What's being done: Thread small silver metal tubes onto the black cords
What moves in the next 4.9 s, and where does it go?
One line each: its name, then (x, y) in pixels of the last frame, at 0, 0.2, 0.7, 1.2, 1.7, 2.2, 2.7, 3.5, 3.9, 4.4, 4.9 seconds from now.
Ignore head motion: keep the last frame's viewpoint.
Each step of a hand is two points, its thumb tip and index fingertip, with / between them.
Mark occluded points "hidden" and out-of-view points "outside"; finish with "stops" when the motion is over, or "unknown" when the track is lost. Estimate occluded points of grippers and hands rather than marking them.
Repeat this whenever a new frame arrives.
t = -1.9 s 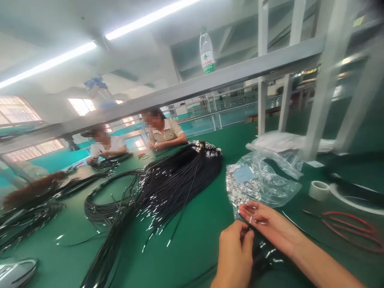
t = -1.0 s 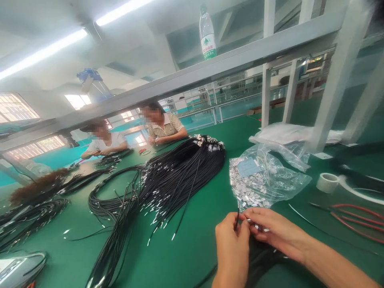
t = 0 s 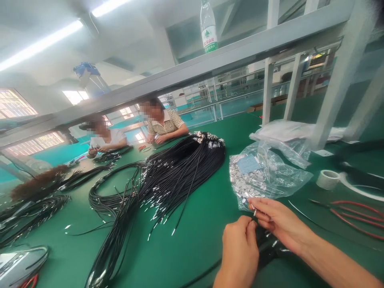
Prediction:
black cord: (207, 271) (206, 273) (201, 278) (191, 286) (188, 286) (187, 286) (187, 287) outside stops
handful of small silver metal tubes: (256, 212) (254, 211) (249, 210) (248, 210) (247, 209) (263, 213) (258, 221) (266, 224) (271, 219) (249, 208) (251, 208)
left hand: (251, 224)/(260, 237) (249, 222)/(260, 235) (247, 221)/(251, 216) (248, 221)/(249, 212) (246, 216)/(248, 208) (250, 215)/(256, 229) (251, 224)/(256, 221) (250, 219)/(248, 212) (249, 218)/(256, 229) stops
right hand: (249, 200)/(249, 207) (250, 200)/(249, 204) (247, 204)/(248, 205) (246, 205)/(250, 210) (243, 208)/(244, 206) (256, 193)/(250, 199) (246, 201)/(238, 207) (247, 215)/(254, 219) (249, 200)/(250, 203) (247, 202)/(249, 204) (252, 201)/(256, 203)

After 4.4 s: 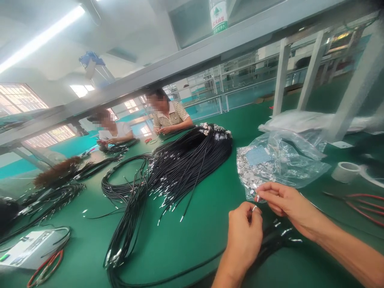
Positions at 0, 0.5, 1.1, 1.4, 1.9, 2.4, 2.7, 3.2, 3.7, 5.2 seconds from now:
black cord: (192, 267) (193, 267) (193, 268) (192, 268) (193, 267) (192, 268) (190, 253) (189, 269) (187, 271) (174, 246)
handful of small silver metal tubes: (258, 198) (260, 198) (261, 198) (258, 200) hidden hidden hidden hidden hidden (276, 194)
left hand: (257, 209)/(265, 219) (257, 208)/(264, 218) (259, 212)/(267, 223) (256, 208)/(262, 217) (257, 210)/(261, 208) (256, 203)/(265, 216) (253, 210)/(255, 225) (249, 205)/(257, 211) (253, 210)/(266, 218) (243, 217)/(247, 213)
right hand: (256, 191)/(258, 194) (261, 191)/(265, 194) (258, 190)/(260, 194) (256, 194)/(257, 197) (254, 197)/(254, 205) (255, 189)/(255, 200) (257, 189)/(265, 198) (257, 190)/(259, 199) (255, 197)/(258, 208) (275, 197)/(269, 181)

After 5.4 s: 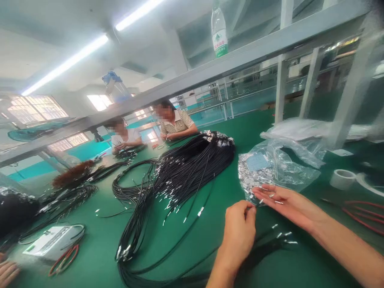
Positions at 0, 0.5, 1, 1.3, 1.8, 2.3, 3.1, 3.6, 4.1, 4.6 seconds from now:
handful of small silver metal tubes: (271, 197) (266, 204) (265, 205) (265, 205) (263, 212) (267, 208) hidden hidden hidden hidden
left hand: (252, 208)/(260, 212) (252, 211)/(260, 219) (251, 209)/(258, 221) (250, 209)/(256, 223) (250, 211)/(256, 211) (256, 213)/(263, 218) (250, 205)/(254, 211) (248, 203)/(253, 207) (253, 208)/(262, 211) (258, 218)/(263, 218)
right hand: (270, 200)/(262, 185) (258, 200)/(254, 192) (257, 200)/(253, 193) (257, 199)/(254, 193) (250, 204)/(248, 197) (260, 188)/(254, 193) (248, 204)/(245, 204) (254, 195)/(253, 200) (255, 195)/(256, 201) (250, 206)/(251, 209)

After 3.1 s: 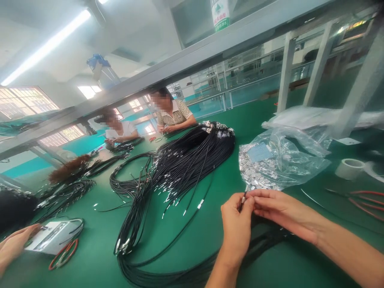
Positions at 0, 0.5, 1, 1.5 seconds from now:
left hand: (252, 198)/(256, 203) (250, 195)/(255, 199) (255, 201)/(264, 204) (260, 211)/(265, 210)
right hand: (250, 197)/(246, 197) (257, 188)/(255, 193) (259, 188)/(258, 194) (252, 198)/(253, 201)

